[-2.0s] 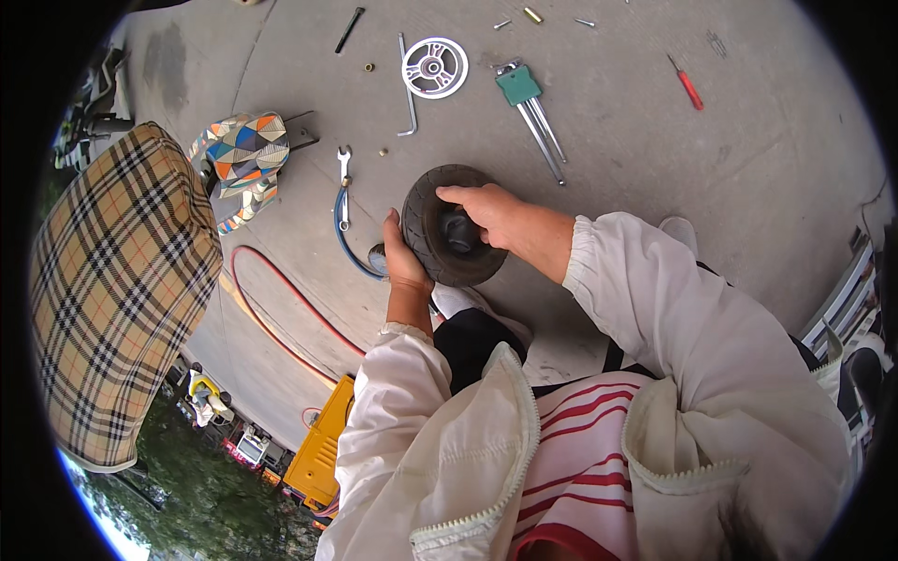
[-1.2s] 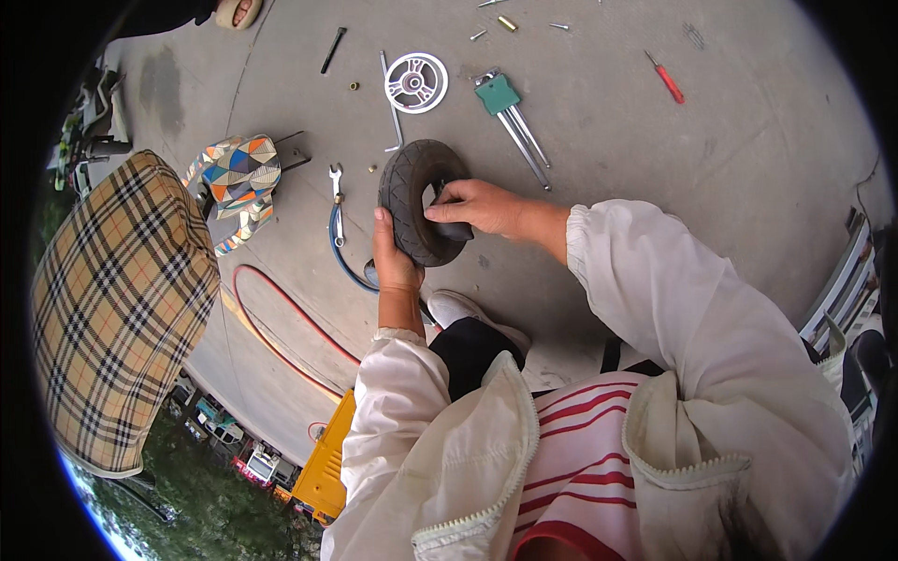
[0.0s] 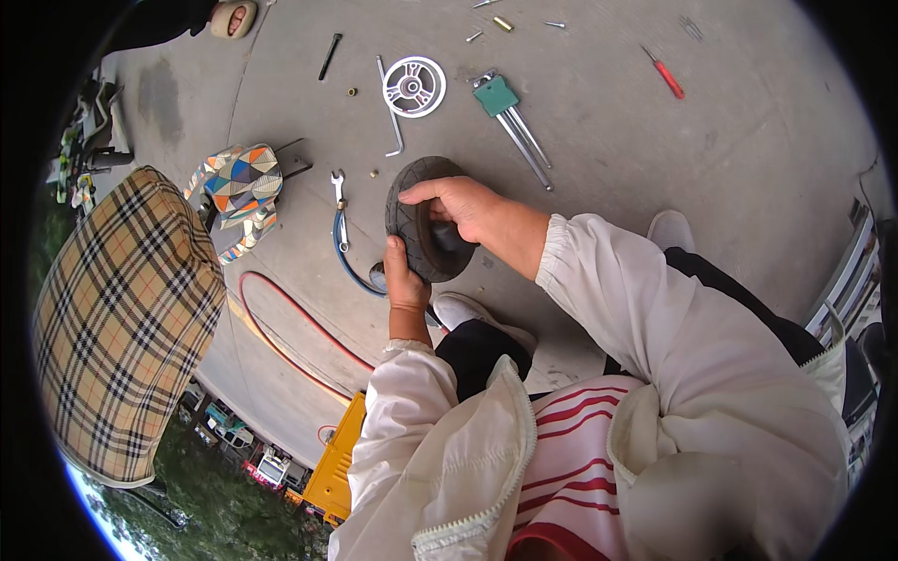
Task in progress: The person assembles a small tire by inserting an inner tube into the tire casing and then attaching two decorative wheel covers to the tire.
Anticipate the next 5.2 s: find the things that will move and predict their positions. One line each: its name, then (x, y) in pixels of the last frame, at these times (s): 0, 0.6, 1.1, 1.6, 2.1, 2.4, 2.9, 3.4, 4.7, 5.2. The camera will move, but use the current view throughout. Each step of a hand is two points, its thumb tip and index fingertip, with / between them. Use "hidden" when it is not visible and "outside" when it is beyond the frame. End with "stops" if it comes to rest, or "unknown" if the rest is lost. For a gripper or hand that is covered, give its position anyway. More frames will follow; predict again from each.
small black rubber tire: (429, 219) (421, 212) (418, 215) (412, 213) (414, 217) (409, 213) (428, 207) (469, 185) (493, 218) (484, 230)
black inner tube: (445, 236) (428, 221) (422, 225) (415, 222) (413, 234) (412, 230) (426, 230) (473, 210) (478, 210) (462, 235)
left hand: (380, 236)/(408, 213) (356, 216)/(391, 196) (352, 230)/(384, 205) (348, 232)/(378, 202) (349, 232)/(381, 214) (347, 225)/(374, 210) (410, 211)/(382, 202) (477, 258)/(464, 212) (528, 269)/(511, 239) (514, 277)/(502, 257)
right hand: (402, 192)/(401, 193) (435, 233)/(424, 211) (427, 234)/(412, 222) (439, 264)/(427, 209) (440, 277)/(430, 239) (473, 242)/(442, 218) (465, 229)/(458, 224) (509, 210)/(508, 205) (533, 222)/(525, 218) (541, 227)/(503, 206)

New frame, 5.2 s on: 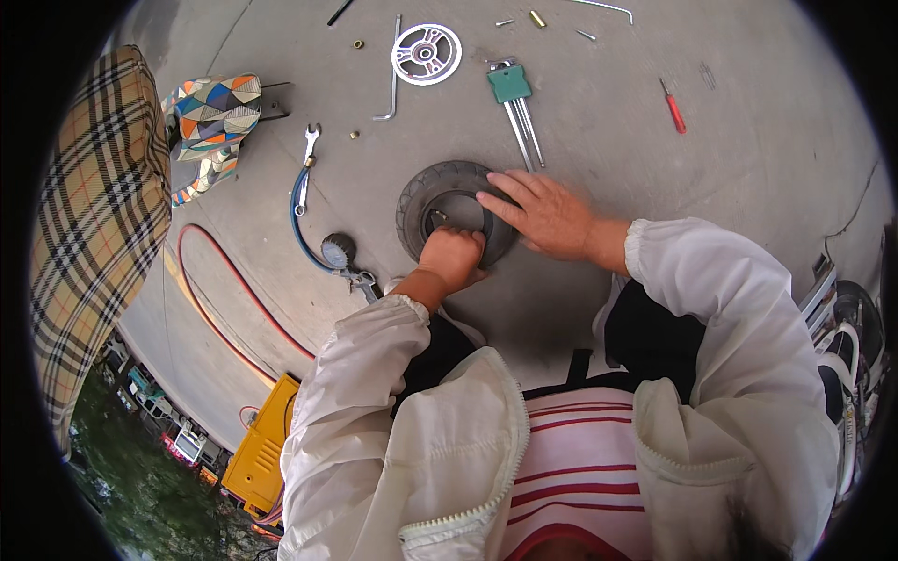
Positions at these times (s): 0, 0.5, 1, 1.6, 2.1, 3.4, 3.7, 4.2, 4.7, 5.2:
small black rubber tire: (457, 216) (462, 213) (468, 211) (500, 195) (510, 209) (482, 175) (477, 176) (429, 175) stops
left hand: (476, 271)/(467, 249) (460, 268)/(464, 251) (462, 261)/(471, 238) (478, 175)/(456, 134) (481, 186)/(468, 159) (471, 234)/(475, 212) (455, 213)/(462, 196) (427, 223)/(431, 201) (413, 213)/(418, 198) (418, 186)/(375, 158)
right hand: (520, 223)/(487, 194) (508, 243)/(492, 232) (511, 234)/(499, 226) (521, 176)/(523, 148) (525, 181)/(520, 143) (521, 219)/(510, 207) (535, 195)/(508, 177) (517, 192)/(487, 171) (491, 193)/(463, 177) (480, 174)/(483, 126)

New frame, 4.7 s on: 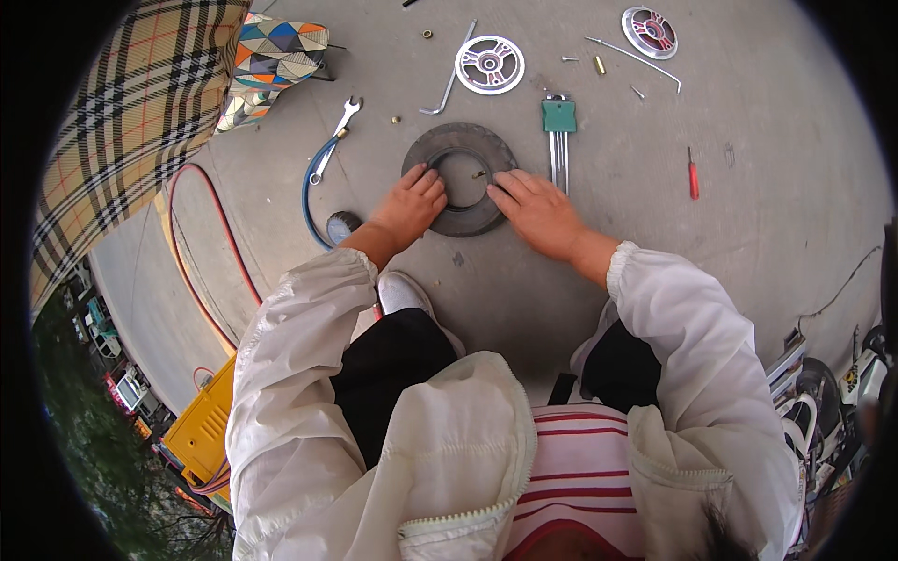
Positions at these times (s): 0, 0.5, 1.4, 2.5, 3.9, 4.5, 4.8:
small black rubber tire: (460, 180) (464, 175) (516, 166) (647, 197) (655, 179) (662, 178) (652, 184)
silver and red wheel cover: (490, 65) (490, 65) (490, 65) (496, 58) (672, 169) (685, 166) (677, 172)
left hand: (431, 211)/(440, 197) (446, 187)/(411, 147) (479, 104)/(487, 125) (469, 75)/(469, 81) (613, 188)/(618, 162) (629, 193)/(632, 170) (639, 213)/(645, 188)
right hand: (515, 211)/(493, 190) (509, 191)/(524, 148) (580, 107)/(539, 134) (683, 213)/(670, 209) (676, 197)/(655, 187) (683, 195)/(662, 183) (686, 204)/(663, 191)

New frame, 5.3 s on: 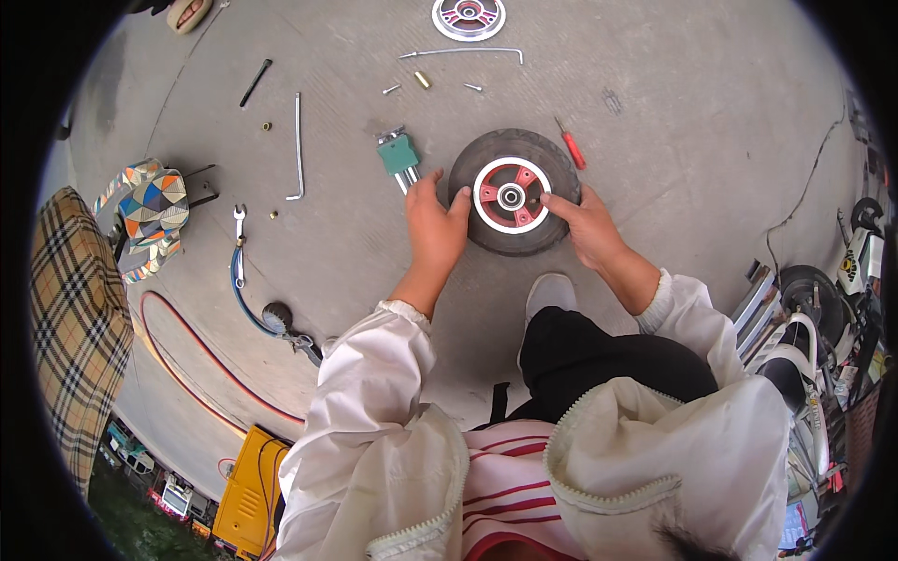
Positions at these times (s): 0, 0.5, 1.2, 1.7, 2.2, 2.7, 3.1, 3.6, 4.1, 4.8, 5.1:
small black rubber tire: (514, 192) (510, 196) (486, 200) (486, 202) (491, 194) (476, 192) (443, 215) (371, 225) (375, 226) (403, 215) (411, 215)
silver and red wheel cover: (511, 196) (512, 200) (488, 201) (485, 200) (488, 199) (464, 206) (446, 212) (369, 225) (375, 227) (404, 216) (407, 222)
silver and red wheel cover: (467, 14) (467, 14) (467, 14) (467, 14) (467, 14) (467, 14) (467, 14) (463, 15) (475, 123) (498, 163) (448, 192)
left hand: (467, 191)/(446, 174) (477, 188)/(446, 175) (455, 194)/(427, 180) (450, 201)/(432, 183) (446, 201)/(414, 181) (465, 200)/(472, 197) (418, 233)/(426, 226) (338, 285)/(348, 244) (332, 285)/(354, 240) (361, 264)/(377, 225) (369, 254)/(388, 222)
right hand: (547, 193)/(550, 182) (547, 195)/(550, 186) (530, 188)/(533, 183) (537, 189)/(515, 187) (542, 199)/(519, 185) (493, 246)/(505, 189) (472, 220)/(469, 183) (455, 23)/(495, 9) (500, 101)/(484, 102) (552, 159)/(510, 149) (493, 248)/(471, 229)

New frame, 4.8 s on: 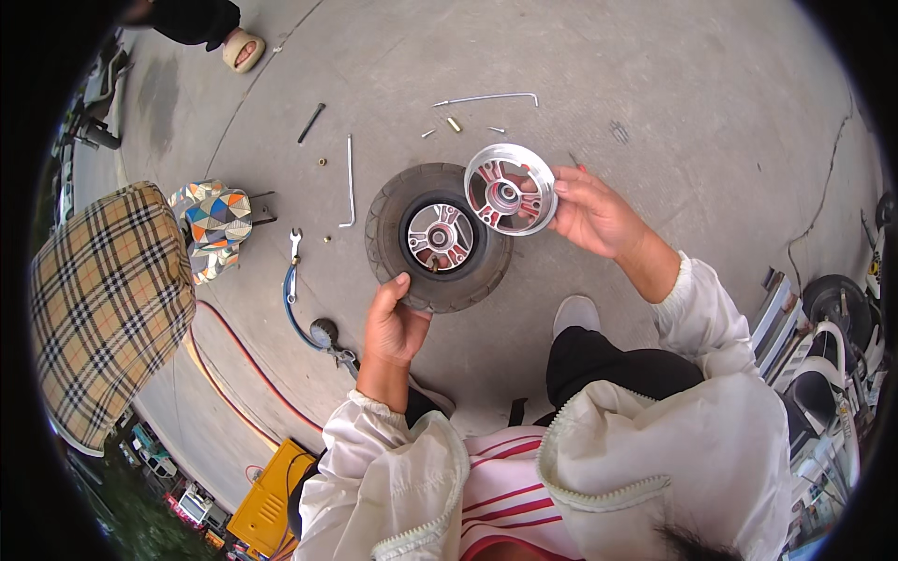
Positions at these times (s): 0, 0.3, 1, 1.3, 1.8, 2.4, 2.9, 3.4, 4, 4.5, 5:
small black rubber tire: (439, 237) (446, 236) (471, 245) (474, 249) (471, 247) (467, 250) (473, 251) (474, 253) (467, 248) stops
silver and red wheel cover: (511, 189) (468, 214) (478, 261) (478, 259) (474, 259) stops
left hand: (403, 275)/(417, 245) (409, 266)/(427, 243) (423, 286)/(441, 253) (414, 290)/(440, 254) (408, 298)/(434, 252) (407, 287)/(438, 253) (414, 280)/(434, 254) (428, 276)/(437, 249) (422, 283)/(436, 250) stops
right hand: (556, 184)/(522, 179) (509, 259)/(490, 242) (489, 277)/(482, 239) (488, 279)/(477, 243) (486, 282)/(476, 245) (484, 272)/(482, 209) (499, 225)/(503, 182) (499, 231)/(506, 186) (484, 284)/(467, 242) (478, 277)/(478, 243) (481, 275)/(478, 246)

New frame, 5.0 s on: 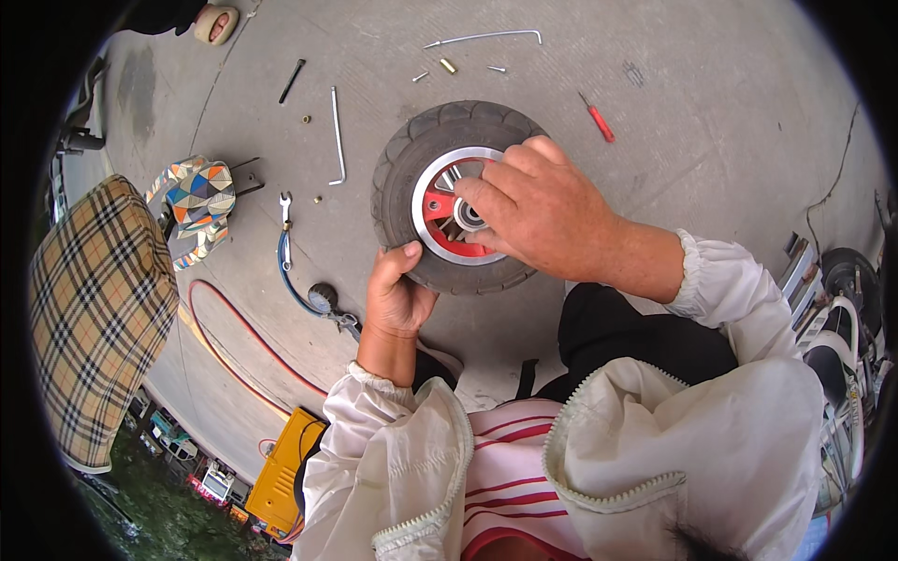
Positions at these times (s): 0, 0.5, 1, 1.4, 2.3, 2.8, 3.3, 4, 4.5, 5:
small black rubber tire: (466, 198) (476, 210) (536, 188) (541, 188) (523, 187) (513, 184) (520, 188) (516, 194) (509, 193) (500, 196)
silver and red wheel cover: (469, 208) (481, 211) (540, 187) (536, 188) (522, 190) (514, 190) (525, 193) (519, 194) (511, 196) (502, 200)
left hand: (412, 241)/(430, 201) (434, 230)/(451, 210) (510, 201)/(519, 187) (514, 202)/(517, 191) (485, 200)/(492, 184) (471, 186)/(476, 176) (487, 190)/(477, 181) (492, 201)/(465, 180) (484, 201)/(451, 173) (467, 201)/(454, 180)
right hand: (485, 229)/(480, 195) (488, 230)/(489, 196) (535, 196)/(541, 178) (531, 193)/(537, 180) (554, 162)/(549, 161) (546, 163)/(541, 151) (531, 161)/(551, 157) (529, 166)/(540, 162) (528, 170)/(549, 160) (521, 174)/(536, 169)

